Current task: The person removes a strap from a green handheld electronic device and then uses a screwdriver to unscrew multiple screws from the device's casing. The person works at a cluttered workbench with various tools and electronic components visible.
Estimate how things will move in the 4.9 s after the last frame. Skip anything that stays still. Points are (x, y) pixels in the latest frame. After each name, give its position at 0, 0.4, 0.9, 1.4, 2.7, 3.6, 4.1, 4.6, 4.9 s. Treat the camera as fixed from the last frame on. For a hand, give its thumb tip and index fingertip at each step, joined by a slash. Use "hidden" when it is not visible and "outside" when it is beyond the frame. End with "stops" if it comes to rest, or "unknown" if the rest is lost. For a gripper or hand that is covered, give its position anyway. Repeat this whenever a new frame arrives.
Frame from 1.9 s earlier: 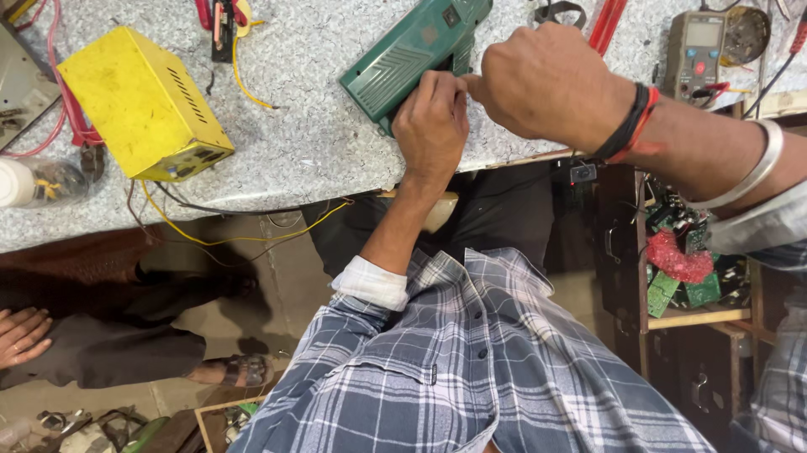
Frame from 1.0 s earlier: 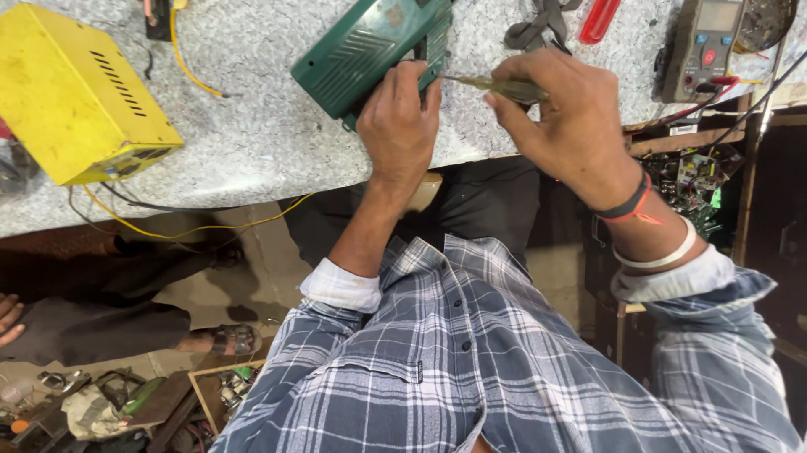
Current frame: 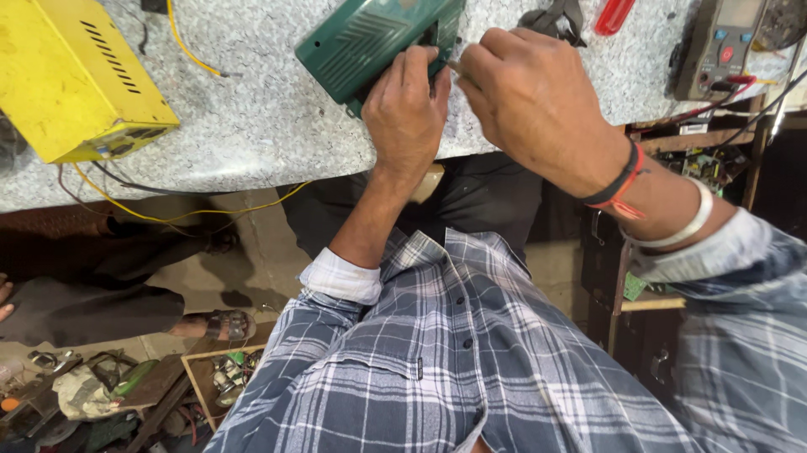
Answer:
olive translucent screwdriver: (455, 68) (455, 66) (460, 61) (464, 56) (476, 64) (454, 63) stops
right hand: (460, 85)/(481, 76) (459, 78)/(482, 69) (473, 75)/(481, 59) (458, 55)/outside (459, 71)/(498, 68) (463, 77)/(474, 62) (463, 89)/(463, 52) (459, 81)/(475, 62) (453, 70)/(479, 54)

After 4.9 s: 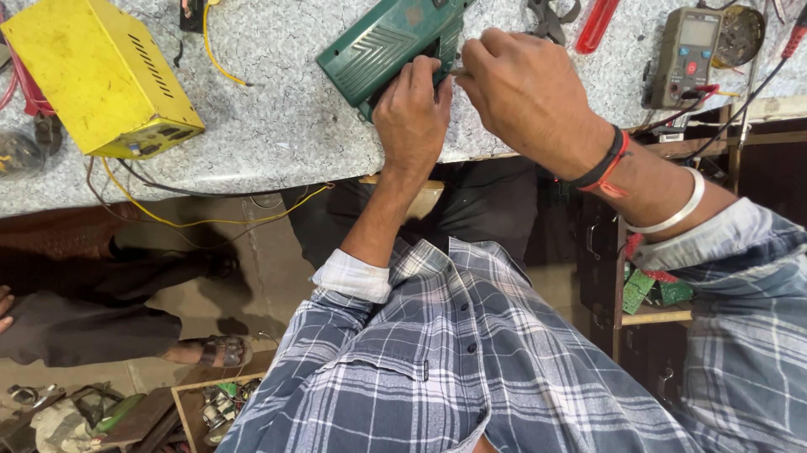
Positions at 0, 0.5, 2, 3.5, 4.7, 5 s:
olive translucent screwdriver: (459, 73) hidden (453, 68) hidden (478, 68) (462, 74)

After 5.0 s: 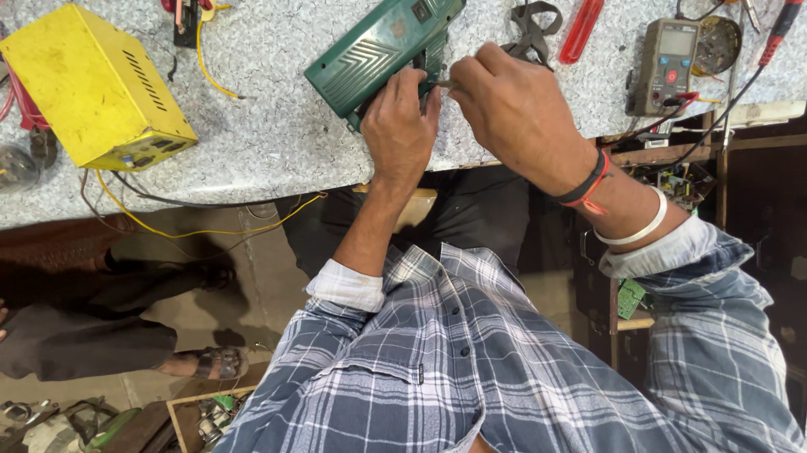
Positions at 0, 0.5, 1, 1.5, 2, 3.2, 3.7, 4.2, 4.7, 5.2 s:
green plastic handheld torch: (382, 55) (383, 71) (381, 74) (382, 77) (384, 77) (386, 82) (382, 81) stops
olive translucent screwdriver: (449, 84) (562, 56) (495, 74) (471, 81) (462, 85) hidden hidden hidden (487, 74) (479, 74)
left hand: (438, 92)/(420, 76) (425, 123)/(405, 116) (426, 127)/(401, 116) (427, 128)/(402, 120) (428, 128)/(404, 119) (457, 85)/(429, 31) (454, 79)/(423, 14) (442, 86)/(449, 51) (451, 79)/(446, 67) (451, 80)/(444, 65)
right hand: (449, 94)/(465, 80) (537, 64)/(558, 45) (483, 80)/(519, 31) (453, 83)/(467, 53) (449, 95)/(468, 74) (522, 68)/(493, 90) (493, 64)/(477, 109) (500, 58)/(486, 101) (528, 57)/(484, 96) (450, 79)/(495, 72)

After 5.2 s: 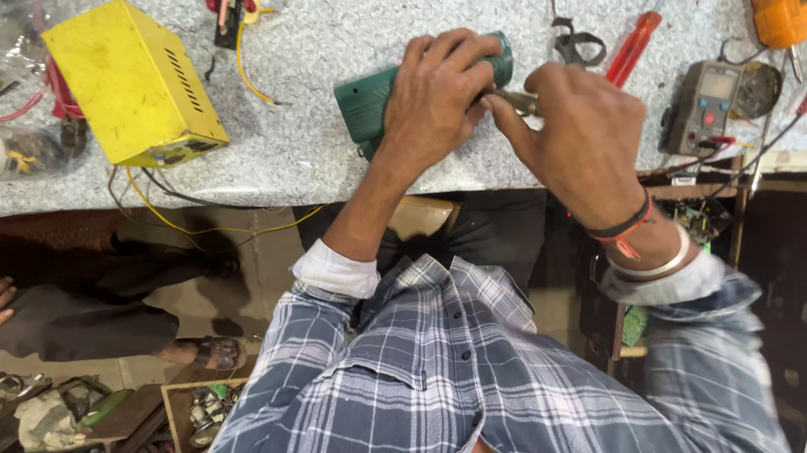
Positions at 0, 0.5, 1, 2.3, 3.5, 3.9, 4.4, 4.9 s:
olive translucent screwdriver: (520, 102) (505, 93) hidden hidden hidden (497, 85) hidden hidden
left hand: (487, 101)/(482, 87) (484, 100)/(481, 21) (486, 93)/(466, 34) (493, 89)/(462, 36) (488, 92)/(462, 32) (490, 93)/(462, 36) (492, 89)/(461, 34) (493, 89)/(460, 30)
right hand: (490, 103)/(537, 101) (495, 117)/(515, 91) (500, 98)/(529, 91) (487, 99)/(521, 74) (502, 103)/(511, 84) (505, 100)/(524, 83) (503, 103)/(503, 83) (503, 104)/(518, 84)

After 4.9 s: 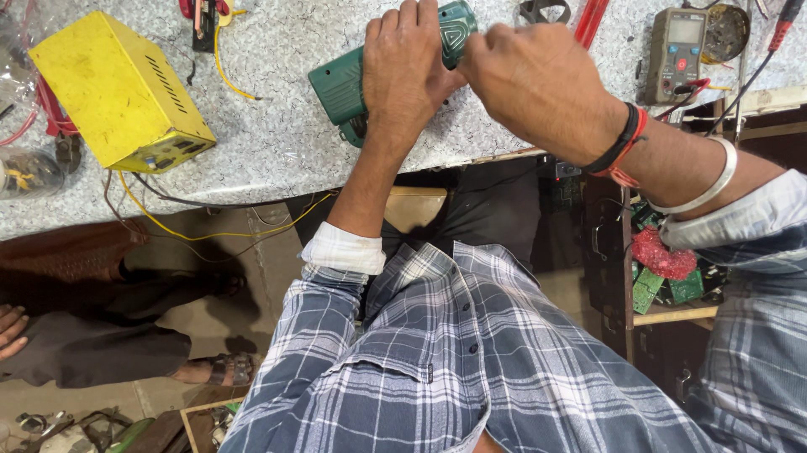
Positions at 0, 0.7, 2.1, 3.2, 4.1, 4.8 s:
left hand: (468, 67)/(428, 12) (468, 70)/(431, 17) (459, 78)/(435, 19) (453, 95)/(450, 33) (472, 99)/(441, 55) (469, 108)/(440, 59)
right hand: (475, 74)/(487, 52) (466, 79)/(488, 45) (478, 8)/outside (452, 11)/outside outside/(467, 1) outside/(471, 24)

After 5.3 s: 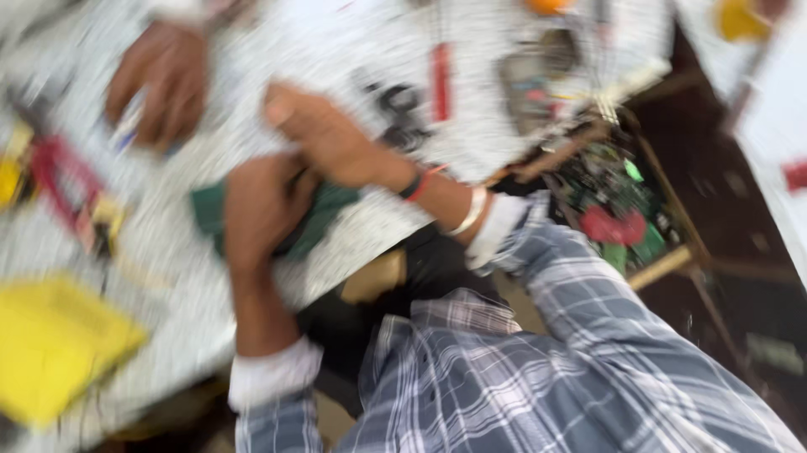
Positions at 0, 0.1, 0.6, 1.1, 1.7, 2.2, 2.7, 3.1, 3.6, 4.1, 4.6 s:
green plastic handheld torch: (275, 211) (262, 211) (245, 221) (270, 211) (291, 197) (292, 193) stops
olive translucent screwdriver: hidden hidden (284, 127) (291, 169) (316, 129) (327, 128) (338, 135) (315, 147) (331, 144) (329, 146) hidden
left hand: (320, 172)/(310, 166) (306, 178)/(290, 171) (283, 170)/(269, 170) (306, 170)/(293, 165) (332, 156)/(324, 150) (345, 152)/(325, 155) (347, 154)/(332, 150) (347, 151)/(334, 143) (367, 187)/(335, 146) stops
right hand: (276, 112)/(272, 116) (251, 119)/(242, 112) (245, 115)/(243, 129) (265, 113)/(270, 136) (318, 100)/(310, 116) (318, 82)/(331, 126) (322, 92)/(350, 133) (312, 136)/(309, 130) (326, 157)/(329, 134) (320, 162)/(326, 133) (332, 148)/(334, 118)

